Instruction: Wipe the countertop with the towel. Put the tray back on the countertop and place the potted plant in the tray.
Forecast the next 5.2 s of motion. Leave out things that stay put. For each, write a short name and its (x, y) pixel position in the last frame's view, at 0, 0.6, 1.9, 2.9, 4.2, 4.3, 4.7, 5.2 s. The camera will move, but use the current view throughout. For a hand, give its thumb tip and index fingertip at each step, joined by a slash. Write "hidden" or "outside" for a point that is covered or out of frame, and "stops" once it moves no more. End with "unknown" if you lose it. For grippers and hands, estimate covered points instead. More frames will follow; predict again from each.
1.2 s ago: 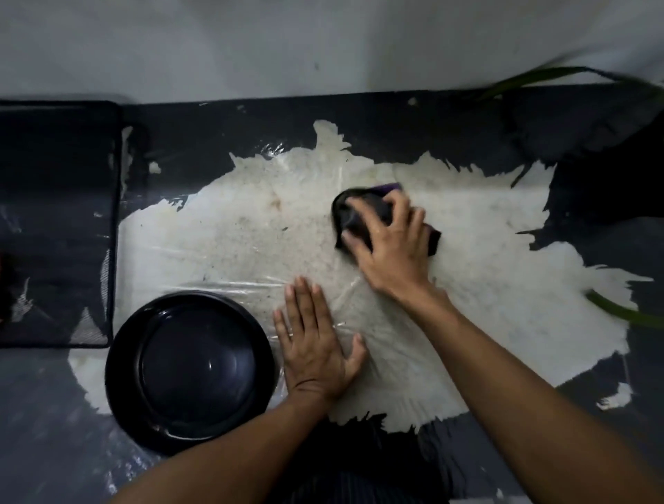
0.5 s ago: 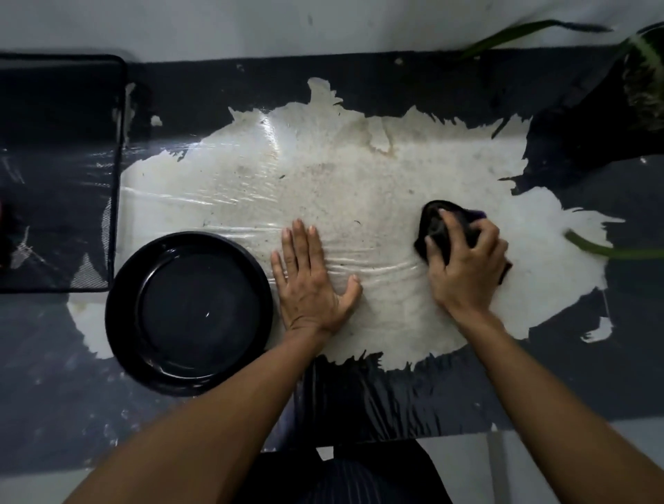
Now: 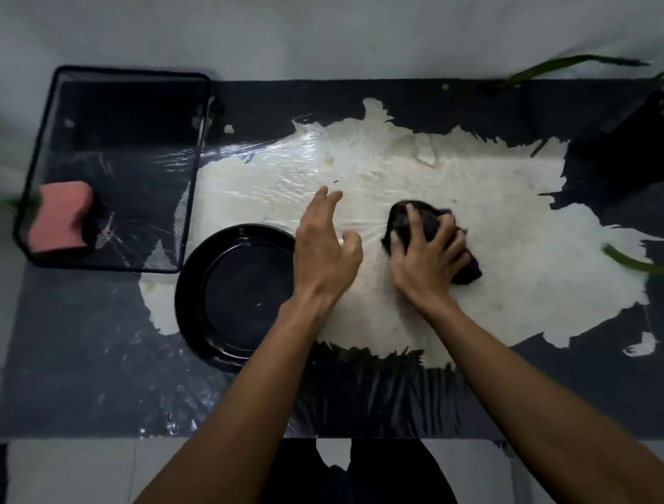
purple and dark gray towel: (428, 239) (364, 220) (127, 218) (150, 136) stops
round black plant tray: (247, 297) (247, 297) (247, 297) (247, 297) (401, 227) (410, 214) stops
left hand: (345, 230)/(335, 187) (197, 240)/(204, 220) (76, 214)/(73, 178) (100, 131)/(100, 112) (332, 229)/(335, 219) (339, 216)/(343, 209) (351, 212)/(336, 196) (623, 123)/(598, 115)
right hand: (395, 234)/(412, 207) (333, 249)/(333, 218) (122, 196)/(98, 202) (181, 146)/(190, 141) (475, 255)/(474, 221) (486, 244)/(479, 210) (495, 228)/(502, 202) outside

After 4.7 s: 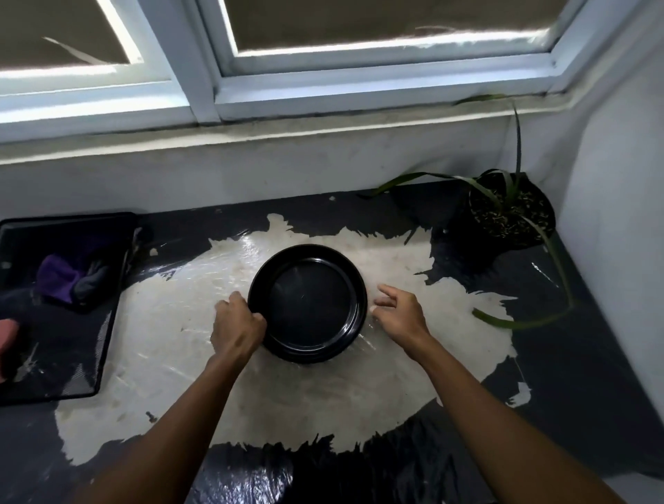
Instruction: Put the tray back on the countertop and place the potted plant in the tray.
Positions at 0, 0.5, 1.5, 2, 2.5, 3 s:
long-leaved plant in black pot: (509, 211) (509, 211) (481, 208) (327, 260) (302, 306) (306, 304)
left hand: (253, 314)/(242, 301) (438, 224)/(429, 217) (440, 192)/(443, 200) (274, 248)/(300, 248) (243, 309)/(270, 303) (255, 314)/(274, 308)
right hand: (374, 310)/(381, 286) (521, 248)/(531, 260) (508, 241)/(500, 240) (378, 273)/(370, 280) (351, 302)/(340, 309) (356, 309)/(357, 289)

